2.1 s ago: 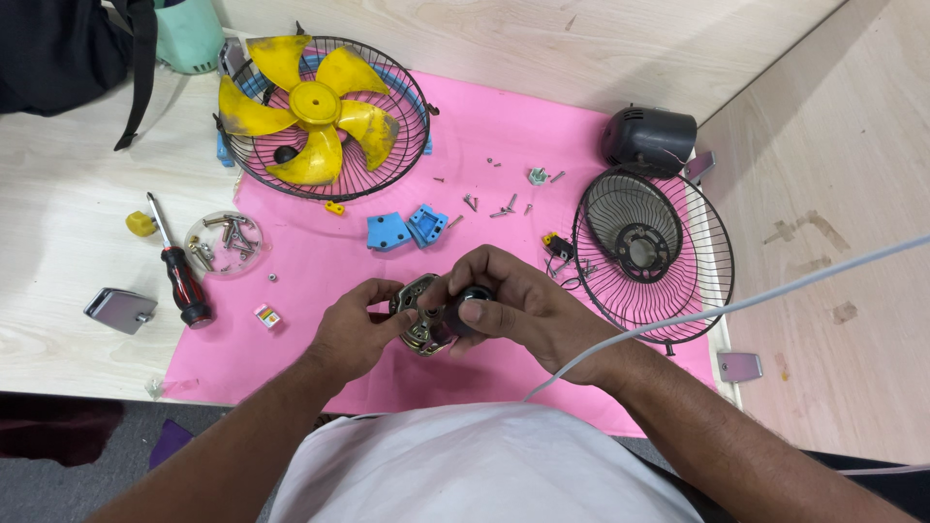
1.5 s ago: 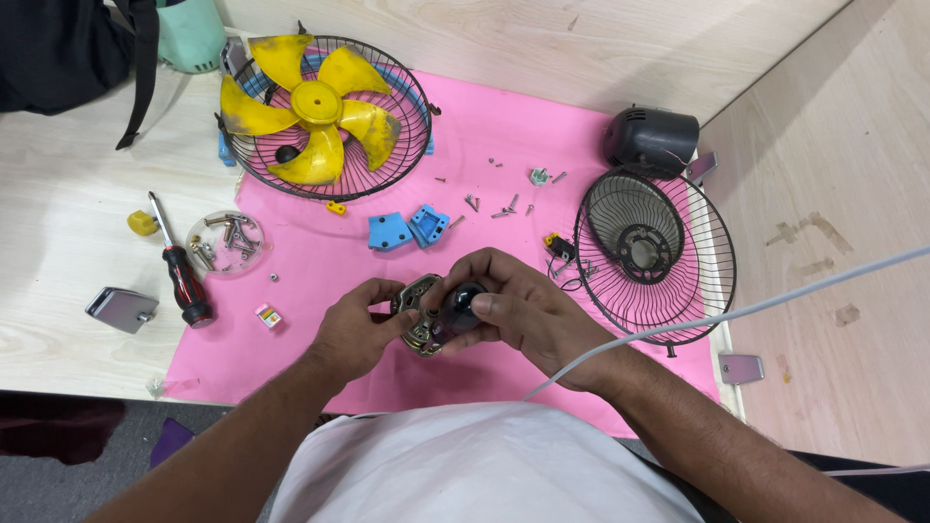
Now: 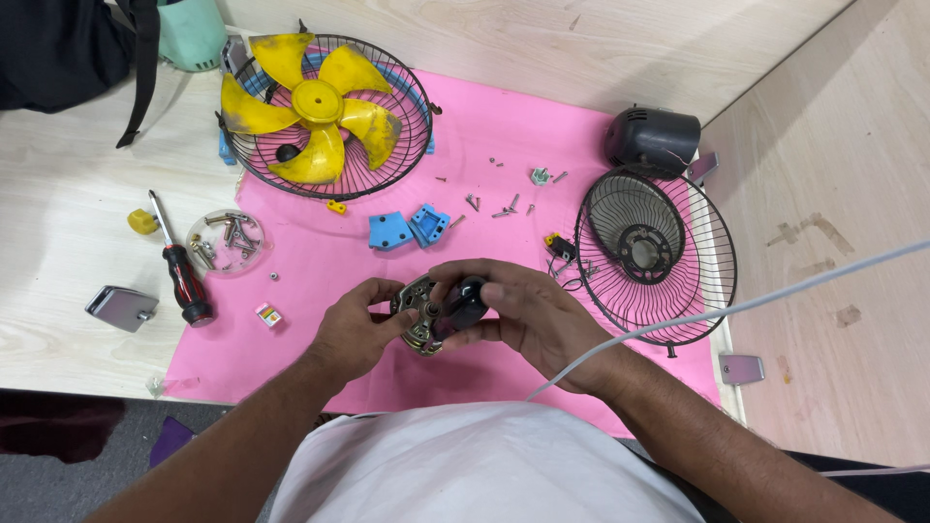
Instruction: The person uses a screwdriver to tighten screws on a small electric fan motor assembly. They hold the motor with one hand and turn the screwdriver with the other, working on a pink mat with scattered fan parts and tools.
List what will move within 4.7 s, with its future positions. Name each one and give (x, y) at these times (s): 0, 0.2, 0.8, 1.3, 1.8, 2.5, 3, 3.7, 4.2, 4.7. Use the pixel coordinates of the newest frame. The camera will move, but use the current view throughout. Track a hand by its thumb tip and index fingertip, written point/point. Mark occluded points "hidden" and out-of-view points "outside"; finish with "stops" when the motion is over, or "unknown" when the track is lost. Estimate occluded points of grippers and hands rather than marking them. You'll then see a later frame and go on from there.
right hand: (489, 289)/(442, 277) (491, 285)/(445, 284) (492, 285)/(445, 288) (477, 309)/(445, 293) (481, 301)/(447, 290) (481, 299)/(454, 284) (486, 295)/(453, 285) (477, 304)/(450, 289) (490, 291)/(446, 289) (478, 296)/(448, 289)

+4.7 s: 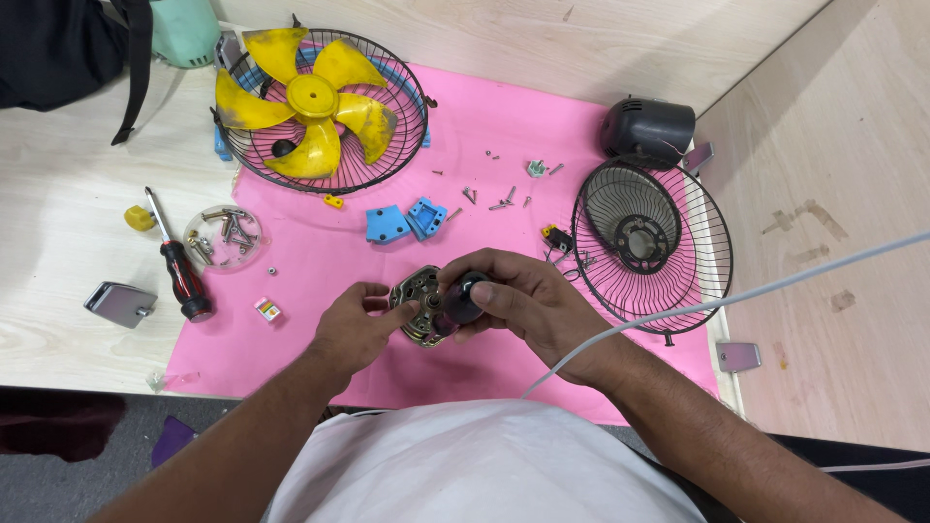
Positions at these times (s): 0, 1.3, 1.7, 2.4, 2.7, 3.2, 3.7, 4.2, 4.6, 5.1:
left hand: (413, 308)/(387, 296) (397, 297)/(428, 344) (395, 299)/(427, 342) (394, 295)/(428, 347) stops

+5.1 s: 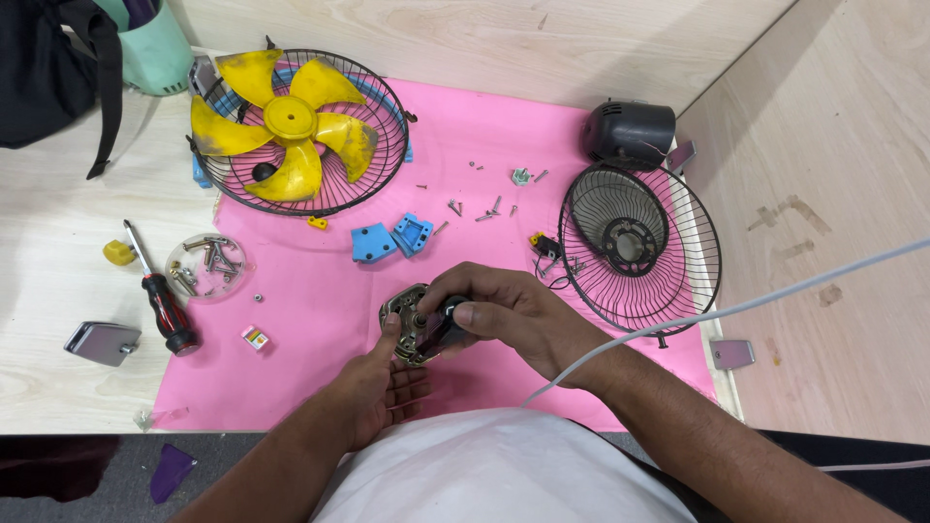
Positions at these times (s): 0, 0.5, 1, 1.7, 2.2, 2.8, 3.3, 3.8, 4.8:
right hand: (454, 312)/(424, 309) (452, 311)/(427, 308) (452, 304)/(424, 308) (455, 295)/(430, 288) (459, 292)/(429, 302) (461, 287)/(434, 284) (459, 288)/(436, 289) (460, 296)/(432, 297) (457, 307)/(431, 301)

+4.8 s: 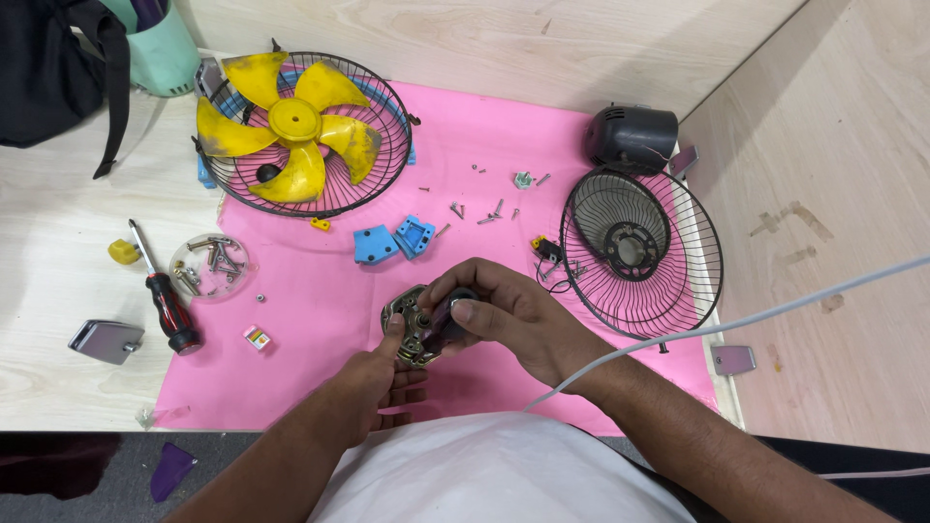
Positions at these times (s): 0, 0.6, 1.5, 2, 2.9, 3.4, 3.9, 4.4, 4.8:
stubby-looking black and dark red screwdriver: (449, 317) (448, 313) (450, 315) (455, 314) (455, 308) (471, 292) stops
round metal fan motor: (414, 325) (412, 324) (413, 324) (412, 322) (420, 321) (437, 312) stops
left hand: (397, 317)/(424, 365) (396, 316)/(422, 368) (400, 318)/(418, 373) (399, 318)/(411, 368) (407, 310)/(390, 326) (424, 301)/(407, 320) stops
right hand: (456, 307)/(431, 301) (457, 300)/(430, 306) (460, 299)/(432, 304) (477, 289)/(440, 300) (474, 286)/(439, 291) (485, 268)/(454, 268) (473, 283)/(454, 279) (492, 283)/(458, 277) (476, 288)/(454, 276)

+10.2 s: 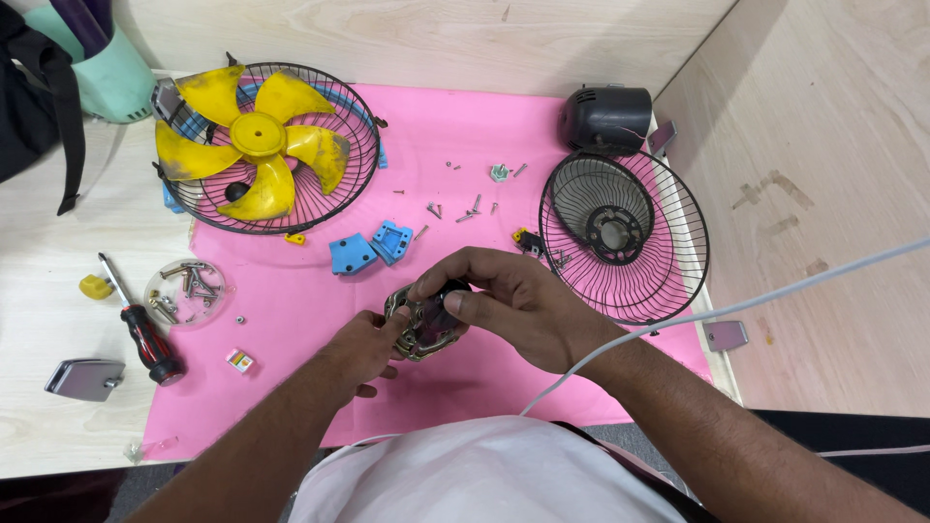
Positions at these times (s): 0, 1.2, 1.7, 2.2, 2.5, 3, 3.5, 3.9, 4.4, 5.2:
right hand: (451, 302)/(421, 294) (449, 307)/(419, 298) (459, 296)/(420, 289) (447, 299)/(413, 284) (447, 299)/(418, 286) (447, 292)/(418, 281) (443, 301)/(417, 284) (441, 297)/(417, 286) (445, 298)/(426, 276) (446, 297)/(414, 285)

